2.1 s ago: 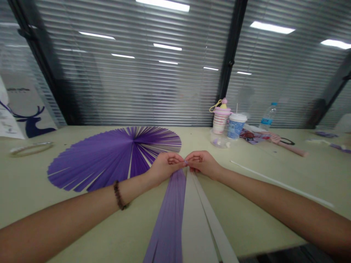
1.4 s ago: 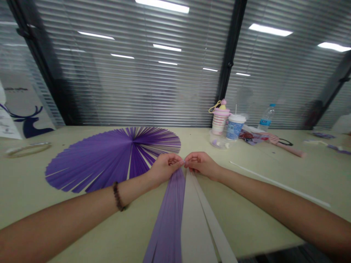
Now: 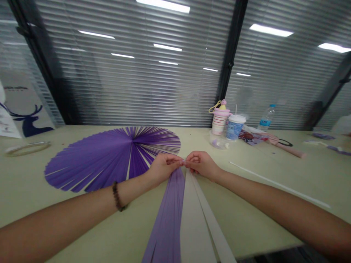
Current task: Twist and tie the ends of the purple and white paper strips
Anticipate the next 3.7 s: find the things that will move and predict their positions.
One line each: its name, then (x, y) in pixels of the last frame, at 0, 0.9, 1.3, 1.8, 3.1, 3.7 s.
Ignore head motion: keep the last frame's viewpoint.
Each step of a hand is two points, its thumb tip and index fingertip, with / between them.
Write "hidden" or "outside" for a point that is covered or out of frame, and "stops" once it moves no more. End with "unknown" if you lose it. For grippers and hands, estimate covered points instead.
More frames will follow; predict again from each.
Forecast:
light purple paper strip: (184, 162) (185, 161) (185, 161) (184, 162) (183, 157) (205, 130)
left hand: (184, 163)/(185, 163) (185, 164)/(185, 163) (186, 164)/(186, 163) (185, 163)/(184, 165) (182, 160)/(183, 156) (179, 155)/(181, 156)
right hand: (184, 163)/(187, 164) (185, 164)/(186, 164) (186, 162)/(186, 163) (185, 164)/(185, 165) (190, 159)/(190, 160) (210, 132)/(212, 135)

